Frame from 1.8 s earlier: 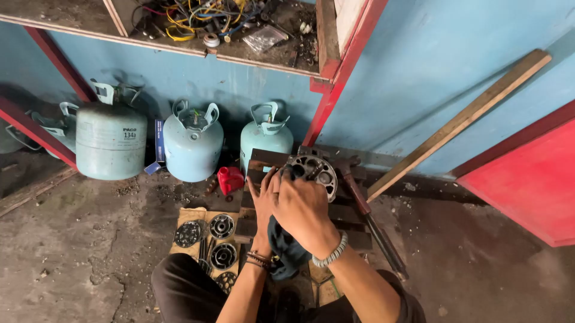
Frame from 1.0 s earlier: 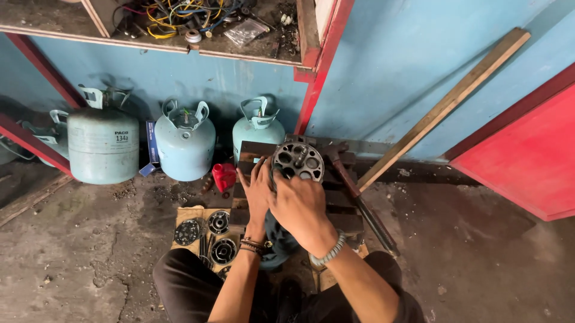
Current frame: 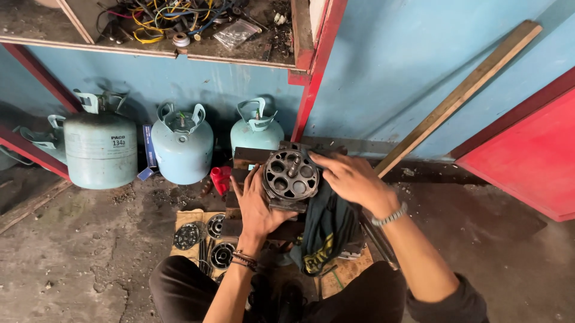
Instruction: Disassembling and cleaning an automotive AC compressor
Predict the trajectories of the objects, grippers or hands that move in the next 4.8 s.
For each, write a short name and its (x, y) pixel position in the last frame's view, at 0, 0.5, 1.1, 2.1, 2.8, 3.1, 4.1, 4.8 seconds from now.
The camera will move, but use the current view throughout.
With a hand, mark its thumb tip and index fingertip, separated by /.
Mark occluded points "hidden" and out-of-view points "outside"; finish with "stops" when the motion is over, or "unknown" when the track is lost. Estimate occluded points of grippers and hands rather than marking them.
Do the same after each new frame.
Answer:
dark cloth rag with yellow print: (325, 229) (326, 227) (327, 225) (326, 225) (323, 226) (323, 227) (322, 228) (285, 248)
left hand: (304, 212)/(270, 169) (306, 210)/(270, 168) (306, 211)/(271, 166) (307, 208)/(272, 166) (305, 209)/(271, 166) (307, 209)/(271, 166) (308, 210)/(273, 168) (278, 192)/(269, 165)
right hand: (330, 171)/(308, 157) (323, 171)/(307, 163) (330, 169)/(314, 160) (326, 168)/(309, 157) (320, 163)/(300, 169) (318, 164)/(302, 167) (318, 158)/(305, 162) (275, 194)/(283, 171)

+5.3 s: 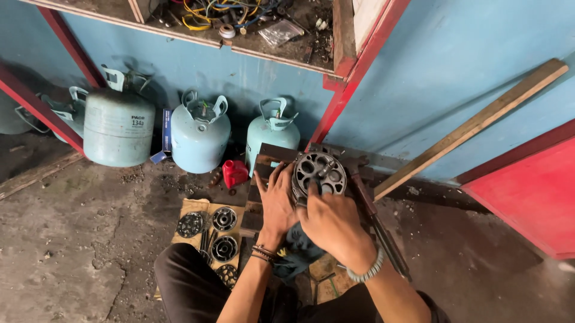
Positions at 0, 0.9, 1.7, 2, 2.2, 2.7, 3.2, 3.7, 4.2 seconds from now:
dark cloth rag with yellow print: (297, 251) (313, 260) (334, 245) (344, 234) (340, 237) (326, 246) (319, 250) (320, 248) (330, 242)
left hand: (301, 198)/(297, 163) (323, 218)/(294, 167) (326, 218)/(296, 171) (329, 219)/(298, 171) (329, 218)/(297, 171) (326, 208)/(296, 169) (320, 211)/(297, 170) (324, 209)/(297, 168) (328, 213)/(297, 168)
right hand: (298, 212)/(312, 189) (335, 225)/(328, 205) (348, 207)/(338, 195) (361, 197)/(354, 179) (352, 198)/(340, 181) (319, 207)/(319, 188) (318, 205)/(312, 193) (316, 207)/(318, 194) (344, 206)/(332, 189)

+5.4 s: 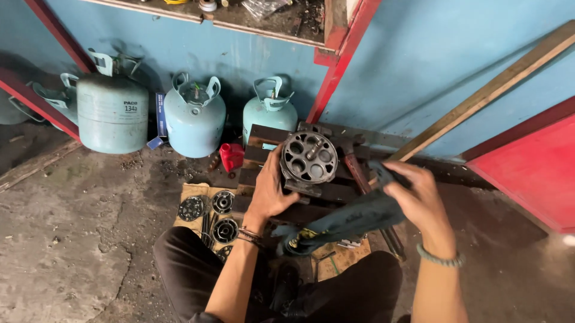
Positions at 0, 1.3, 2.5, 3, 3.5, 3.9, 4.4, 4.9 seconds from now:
dark cloth rag with yellow print: (352, 218) (450, 130) (381, 182) (377, 209) (411, 213) (432, 235) (406, 226) (432, 227)
left hand: (302, 196)/(289, 145) (275, 188)/(268, 147) (351, 236)/(344, 207) (350, 226)/(354, 226) (394, 240)/(393, 221) (414, 271)/(432, 250) (399, 224)/(380, 237) (415, 236)/(421, 224)
right hand: (384, 190)/(377, 168) outside (397, 190)/(397, 178) (396, 225)/(388, 202) (385, 239)/(383, 223) (424, 239)/(417, 226) (408, 246)/(398, 225) (420, 244)/(427, 229)

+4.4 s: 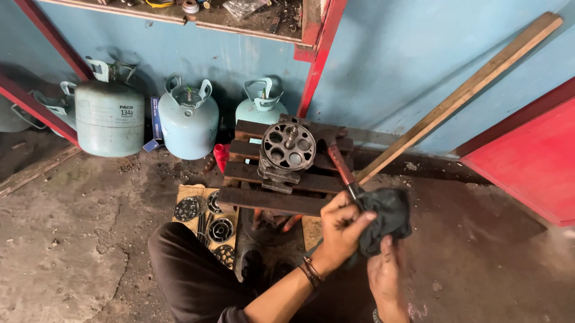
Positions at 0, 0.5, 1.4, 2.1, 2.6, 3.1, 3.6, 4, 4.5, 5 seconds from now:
dark cloth rag with yellow print: (384, 218) (409, 218) (497, 222) (533, 212) (494, 201) (539, 202) (446, 202) (391, 212) (419, 184) (337, 161)
left hand: (374, 215)/(356, 228) (387, 225)/(395, 215) (323, 233)/(329, 222) (282, 221)/(277, 217) (256, 196)/(254, 191) (244, 171)/(238, 166) (233, 171)/(238, 169) (216, 179)/(225, 198) (232, 179)/(232, 183) (223, 179)/(225, 177)
right hand: (388, 238)/(379, 219) (400, 236)/(407, 221) (531, 232)/(517, 195) outside (530, 203)/(520, 183) outside/(560, 180) (486, 205)/(469, 193) (402, 202)/(407, 200) (450, 173)/(432, 167) (333, 179)/(349, 164)

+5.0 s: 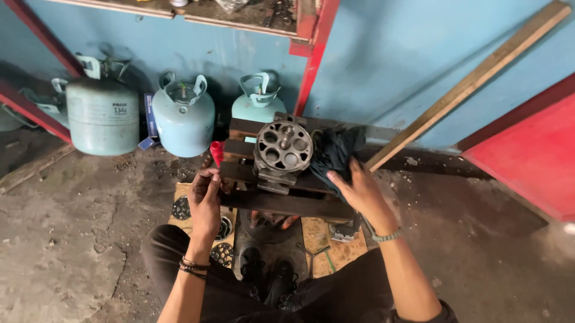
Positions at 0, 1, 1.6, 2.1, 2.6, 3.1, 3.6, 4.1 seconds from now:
left hand: (218, 176)/(220, 174) (146, 219)/(146, 214) (127, 221)/(130, 215) (135, 216)/(133, 208) (168, 215)/(162, 207) (139, 236)/(132, 223) (140, 228)/(134, 215) (144, 223)/(140, 211)
right hand: (331, 175)/(347, 159) (339, 180)/(360, 159) (329, 192)/(339, 178) (308, 225)/(312, 224) (273, 248)/(277, 249) (293, 253)/(297, 254) (286, 253)/(285, 252) (283, 249)/(280, 246)

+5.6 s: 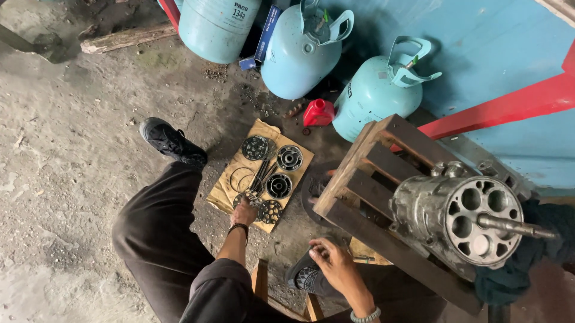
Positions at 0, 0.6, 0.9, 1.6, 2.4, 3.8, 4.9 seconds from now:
thin round perforated valve plate: (246, 201) (246, 199) (248, 194) (256, 194) stops
left hand: (254, 208)/(246, 202) (258, 205)/(254, 199) (256, 203)/(255, 198) (249, 171)/(249, 158) (245, 168)/(239, 157) (264, 87)/(256, 77) outside/(556, 188)
right hand: (312, 255)/(310, 245) (284, 217)/(286, 209) (283, 203)/(287, 200) (287, 202)/(287, 199) (288, 195)/(287, 191) (336, 226)/(330, 222) (468, 223)/(463, 213)

